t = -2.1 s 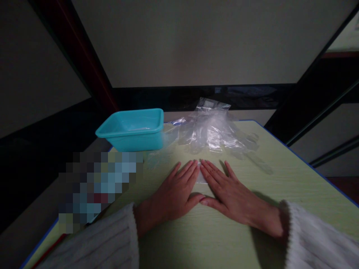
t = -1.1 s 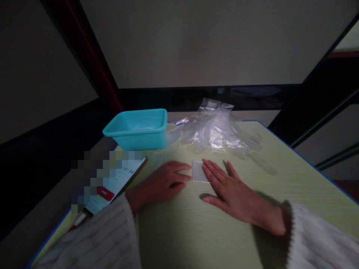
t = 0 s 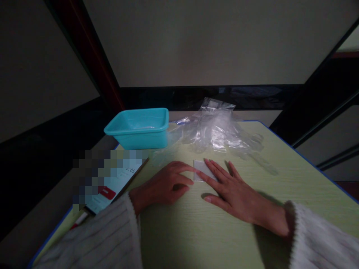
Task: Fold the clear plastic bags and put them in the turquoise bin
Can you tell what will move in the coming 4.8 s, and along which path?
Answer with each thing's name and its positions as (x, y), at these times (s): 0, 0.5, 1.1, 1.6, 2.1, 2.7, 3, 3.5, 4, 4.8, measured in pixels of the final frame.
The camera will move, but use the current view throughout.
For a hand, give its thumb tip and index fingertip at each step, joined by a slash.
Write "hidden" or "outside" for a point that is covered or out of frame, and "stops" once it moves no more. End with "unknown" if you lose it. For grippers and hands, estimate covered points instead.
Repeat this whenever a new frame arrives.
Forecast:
left hand: (188, 186)/(195, 188) (188, 185)/(194, 186) (190, 185)/(194, 187) (191, 184)/(189, 191) (206, 194)/(203, 165) (205, 193)/(203, 164) (202, 191)/(208, 171) (204, 189)/(208, 171) (200, 180)/(207, 170) (198, 167)/(197, 151)
right hand: (204, 199)/(196, 173) (204, 198)/(196, 172) (204, 198)/(196, 172) (204, 198)/(197, 171) (204, 198)/(203, 163) (205, 197)/(202, 165) (212, 183)/(207, 178) (217, 177)/(209, 177) (216, 175)/(208, 175) (218, 163)/(212, 151)

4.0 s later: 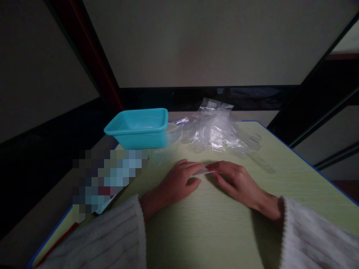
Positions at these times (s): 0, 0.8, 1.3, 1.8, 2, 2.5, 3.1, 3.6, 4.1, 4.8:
folded clear plastic bag: (205, 170) (208, 172) (207, 173) (207, 176) (208, 176) (209, 173) (202, 165) (212, 165) (208, 175) (203, 169)
left hand: (199, 179)/(206, 169) (197, 166)/(196, 151) (199, 169)/(199, 155) (201, 178)/(205, 168) (201, 177)/(204, 166) (201, 177)/(204, 161) (195, 170)/(195, 154) (201, 174)/(201, 164) (201, 182)/(205, 171) (198, 173)/(195, 158)
right hand: (214, 173)/(206, 174) (216, 162)/(211, 151) (209, 175)/(205, 168) (209, 177)/(204, 166) (210, 177)/(203, 161) (210, 176)/(203, 154) (210, 172)/(206, 151) (221, 159)/(217, 144) (213, 167)/(210, 147) (204, 183)/(198, 159)

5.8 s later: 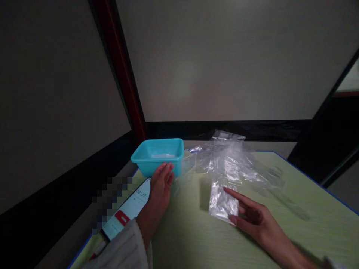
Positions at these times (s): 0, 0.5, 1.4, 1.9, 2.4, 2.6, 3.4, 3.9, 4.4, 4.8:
folded clear plastic bag: (223, 202) (225, 202) (252, 186) (274, 174) (247, 170) (234, 191) (223, 193) (217, 198) (226, 185) (228, 187)
turquoise plastic bin: (160, 157) (159, 157) (167, 152) (206, 169) (225, 193) (229, 196) (227, 194) (228, 195) (231, 197) (237, 203)
left hand: (168, 167)/(166, 164) (165, 167)/(161, 164) (171, 164)/(165, 167) (202, 187)/(198, 183) (199, 195)/(196, 192) (199, 195)/(195, 193) (205, 199)/(199, 197) (205, 199)/(200, 195) (204, 199)/(197, 197) (205, 201)/(199, 200)

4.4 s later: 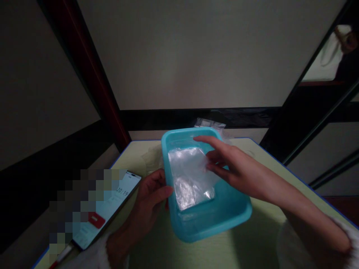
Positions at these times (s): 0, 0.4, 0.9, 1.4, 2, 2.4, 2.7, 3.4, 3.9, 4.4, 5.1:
folded clear plastic bag: (200, 172) (202, 173) (197, 188) (193, 190) (193, 191) (192, 191) (192, 191) (191, 193) (191, 193) (192, 192) (193, 191)
turquoise plastic bin: (203, 183) (209, 188) (210, 188) (206, 185) (203, 184) stops
right hand: (208, 165)/(194, 145) (213, 167)/(209, 171) (206, 174)/(196, 173) (204, 179)/(196, 179) (200, 186)/(194, 189) (201, 191)/(191, 189) (201, 196)/(187, 183) (202, 202)/(192, 202) (205, 197)/(196, 200) (198, 201)/(190, 204) (196, 208)/(182, 195)

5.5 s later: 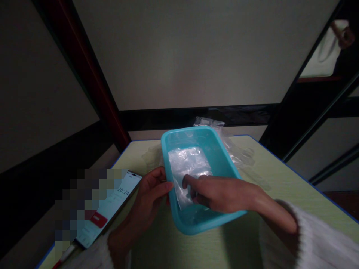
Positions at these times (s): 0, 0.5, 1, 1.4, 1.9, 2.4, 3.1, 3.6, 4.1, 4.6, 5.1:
folded clear plastic bag: (191, 189) (191, 189) (191, 188) (189, 187) (177, 169) (152, 149) (148, 147) (150, 151) stops
turquoise plastic bin: (201, 179) (202, 179) (201, 179) (197, 177) (176, 156) (143, 142) (140, 144) (144, 148) (143, 150) stops
left hand: (177, 184)/(173, 183) (178, 184)/(173, 182) (177, 184)/(174, 182) (175, 180)/(171, 179) (162, 166)/(159, 164) (138, 148)/(132, 153) (135, 150)/(128, 155) (140, 152)/(134, 158) (140, 153)/(134, 158) (142, 158)/(144, 164) (184, 180)/(179, 188)
right hand: (197, 200)/(185, 189) (196, 191)/(186, 172) (198, 187)/(189, 176) (200, 180)/(189, 165) (199, 158)/(187, 149) (201, 154)/(194, 153) (165, 182)/(164, 171) (172, 171)/(174, 161) (175, 171)/(177, 166) (203, 160)/(206, 151) (210, 173)/(209, 163)

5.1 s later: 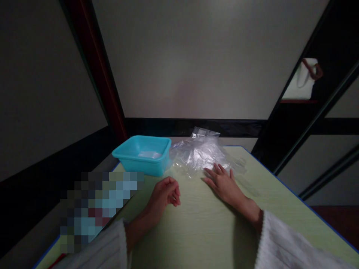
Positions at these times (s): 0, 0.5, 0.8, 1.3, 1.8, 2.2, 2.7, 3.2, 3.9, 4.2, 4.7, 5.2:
loose clear plastic bag: (202, 158) (205, 157) (194, 178) (191, 207) (194, 223) (196, 231) (200, 235) (200, 235) (200, 235) (201, 234) (200, 229) (200, 220)
loose clear plastic bag: hidden hidden (206, 159) (206, 180) (196, 185) (195, 186) (196, 187) (211, 146) (193, 153) (197, 156) stops
left hand: (181, 183)/(177, 190) (183, 185)/(178, 189) (179, 185)/(175, 177) (182, 187)/(172, 177) (186, 200)/(180, 188) (193, 224)/(190, 207) (195, 234)/(194, 214) (195, 232)/(194, 214) (195, 232)/(194, 215) (195, 230)/(195, 215) (193, 217)/(190, 203) (189, 201)/(184, 187)
right hand: (205, 179)/(205, 170) (205, 181)/(202, 168) (199, 206)/(191, 192) (198, 242)/(184, 235) (208, 188)/(203, 178) (204, 193)/(199, 181) (211, 186)/(201, 183) (225, 156)/(221, 148) (212, 168)/(205, 159) (195, 184)/(189, 178) (201, 196)/(200, 198) (203, 194)/(200, 190)

